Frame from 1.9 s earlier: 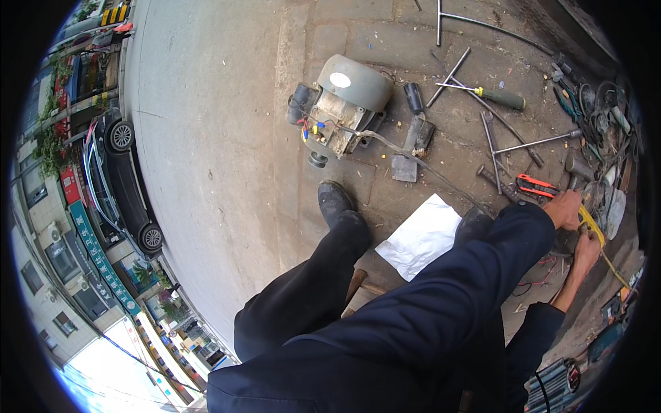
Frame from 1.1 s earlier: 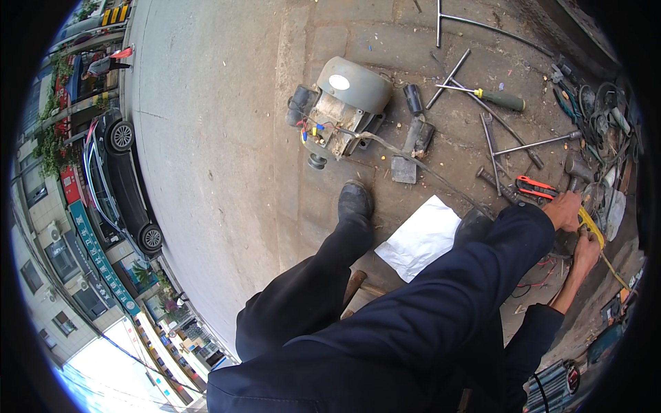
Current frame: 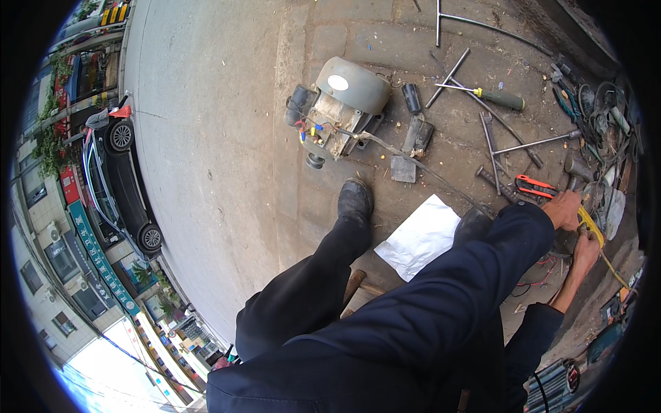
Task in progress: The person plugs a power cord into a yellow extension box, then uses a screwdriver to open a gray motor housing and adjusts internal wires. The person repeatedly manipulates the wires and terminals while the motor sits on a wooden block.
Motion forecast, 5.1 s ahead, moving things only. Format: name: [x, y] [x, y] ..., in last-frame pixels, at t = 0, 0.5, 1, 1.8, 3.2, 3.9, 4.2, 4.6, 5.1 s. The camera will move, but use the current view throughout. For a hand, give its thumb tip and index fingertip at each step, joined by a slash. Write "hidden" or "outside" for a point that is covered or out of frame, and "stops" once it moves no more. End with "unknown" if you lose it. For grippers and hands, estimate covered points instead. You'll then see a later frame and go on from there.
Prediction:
dark power cord with plug: [454, 190] [454, 191] [451, 193] [439, 176] hidden [501, 233] stops
left hand: [570, 221]/[570, 201] [569, 221]/[569, 199] [569, 220]/[569, 201] [554, 186]/[555, 175] [320, 150]/[329, 79] [430, 78]/[439, 12] [492, 78]/[511, 27] [527, 105]/[548, 81] [535, 131]/[560, 104]
right hand: [585, 226]/[585, 237] [585, 225]/[585, 237] [591, 235]/[590, 243] [554, 242]/[551, 245] unknown

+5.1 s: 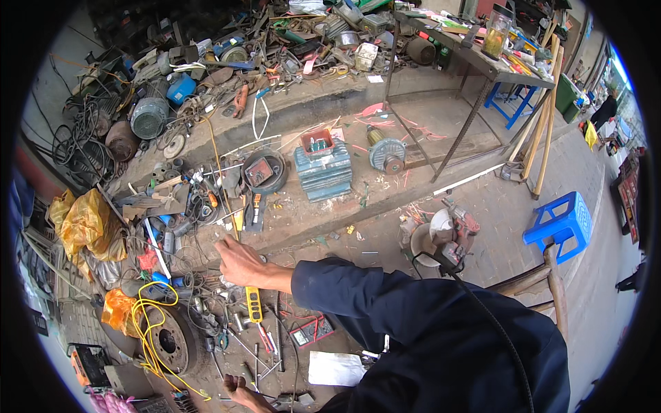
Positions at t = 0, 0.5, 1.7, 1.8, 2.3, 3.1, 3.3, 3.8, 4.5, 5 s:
wooden block: hidden hidden hidden hidden hidden [182, 54] [182, 54] [182, 54] [184, 53] [182, 29]
left hand: [240, 379]/[225, 373] [231, 381]/[236, 374] [245, 392]/[237, 388] [245, 397]/[240, 390] [304, 375]/[300, 373] [250, 309]/[248, 307] [248, 246]/[248, 246] [259, 102]/[260, 100] [235, 58]/[238, 56] [240, 54]/[239, 57]
right hand: [227, 263]/[223, 246] [224, 268]/[219, 250] [223, 279]/[217, 263] [224, 284]/[218, 269] [268, 274]/[263, 259] [342, 114]/[350, 121] [310, 93]/[318, 100] [211, 22]/[226, 22] [178, 61]/[197, 55] [188, 21]/[191, 27]

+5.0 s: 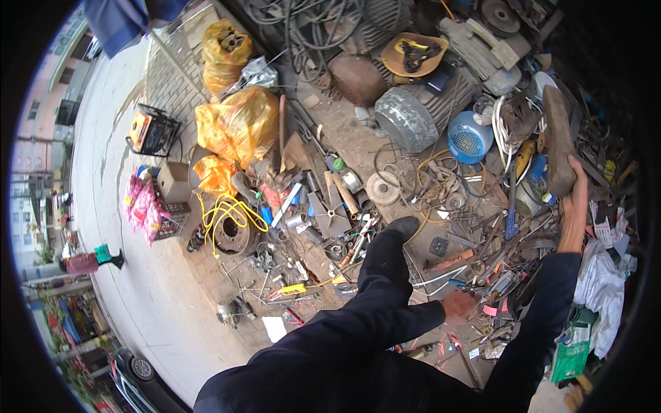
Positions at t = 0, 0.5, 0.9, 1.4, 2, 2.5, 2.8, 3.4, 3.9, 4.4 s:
wooden block: [559, 139] [467, 310] [330, 330] [231, 336] [221, 352] [235, 345] [230, 342] [244, 337] [247, 327] [245, 333]
left hand: [462, 316]/[470, 303] [280, 319]/[280, 315] [249, 362]/[249, 360] [220, 344]/[232, 344] [226, 351]/[236, 353] [235, 347]/[241, 348] [234, 344]/[237, 345] [249, 339]/[248, 336] [256, 331]/[252, 328] [244, 331]/[241, 331]
right hand: [571, 156]/[563, 151] [492, 353]/[489, 334] [337, 347]/[345, 331] [225, 347]/[238, 335] [223, 359]/[224, 344] [234, 305]/[222, 306] [236, 309]/[222, 305] [237, 308]/[229, 299] [290, 318]/[291, 308] [292, 322]/[291, 313]

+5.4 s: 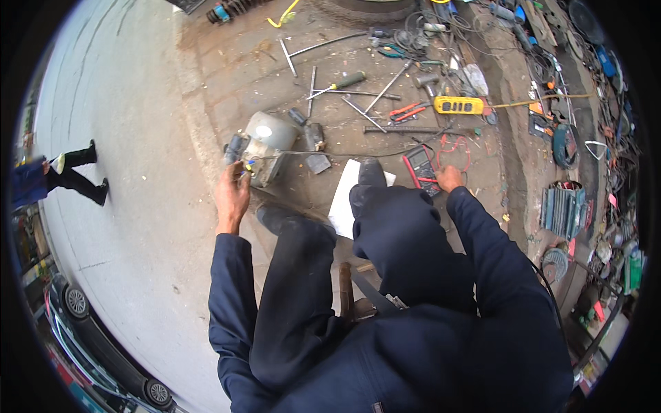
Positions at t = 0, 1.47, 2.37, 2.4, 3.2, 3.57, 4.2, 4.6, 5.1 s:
yellow extension box: [459, 105] [459, 105] [459, 105] [459, 105] [462, 108] [497, 111] [555, 141] [550, 140] [547, 145]
dark power cord with plug: [382, 155] [423, 135] [222, 221] [220, 226] [224, 298] [182, 225] [430, 203] [434, 198] [439, 182]
left hand: [247, 175]/[241, 164] [254, 156]/[248, 132] [146, 247]/[136, 225] [143, 249]/[133, 225] [111, 238]/[119, 209] [84, 72]/[118, 43] [533, 166]/[527, 152] [530, 158]/[524, 143] [530, 156]/[521, 144]
right hand: [437, 172]/[441, 172] [419, 70]/[433, 82] [353, 80]/[360, 83] [359, 81]/[366, 86] [460, 97]/[460, 101] [487, 105]/[484, 101] [565, 134]/[544, 120] [563, 137]/[541, 121] [556, 143]/[539, 124]

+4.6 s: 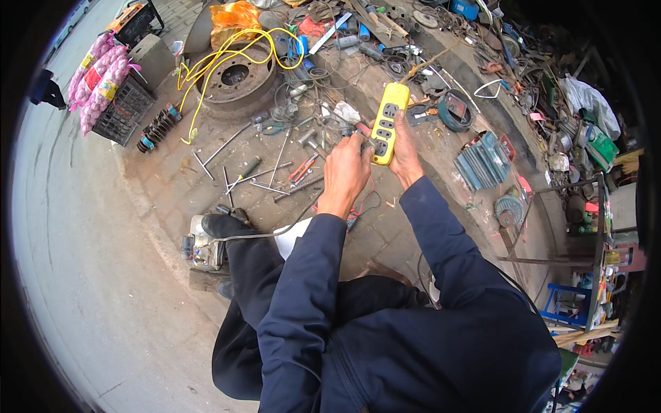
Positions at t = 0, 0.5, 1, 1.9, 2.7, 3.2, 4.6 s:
yellow extension box: [388, 124] [391, 129] [393, 129] [400, 117] [394, 116] [388, 112] [382, 198]
dark power cord with plug: [294, 222] [297, 211] [298, 207] [305, 206] [315, 202] [311, 206] [263, 200]
left hand: [370, 150]/[362, 143] [376, 148]/[367, 145] [381, 147]/[370, 147] [398, 143]/[387, 141] [398, 142]/[389, 140] [394, 139]/[386, 138] [244, 115]/[228, 114]
right hand: [404, 112]/[382, 114] [399, 121]/[387, 117] [401, 122]/[391, 118] [410, 116]/[403, 116] [409, 115]/[398, 118] [405, 112]/[395, 117] [356, 173]/[356, 173]

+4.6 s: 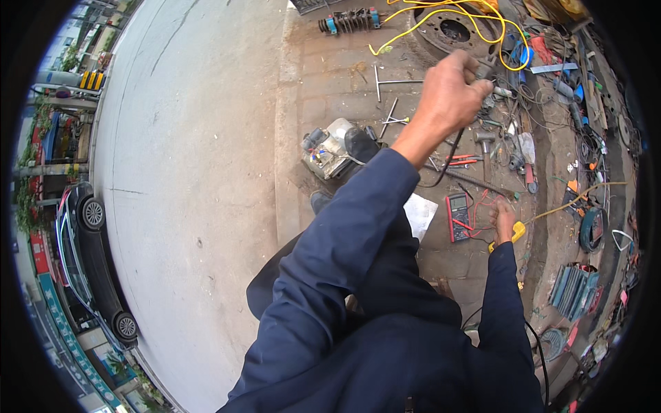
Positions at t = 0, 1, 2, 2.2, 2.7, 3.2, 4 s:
dark power cord with plug: [444, 170] [448, 173] [436, 160] [431, 150] [446, 164] [444, 190] [451, 202]
wooden block: [310, 182] [310, 182] [342, 237] [344, 232] [345, 231] [343, 232] [335, 227]
left hand: [488, 87]/[470, 70] [277, 166]/[274, 171] [346, 219]/[329, 234] [355, 223]/[338, 236] [360, 222]/[339, 237] [357, 229]/[346, 241] [307, 181]/[307, 177]
right hand: [497, 202]/[496, 201] [467, 118]/[462, 122] [471, 84]/[470, 92] [472, 84]/[470, 91] [491, 114]/[490, 118] [482, 144]/[481, 150] [475, 152]/[483, 149]

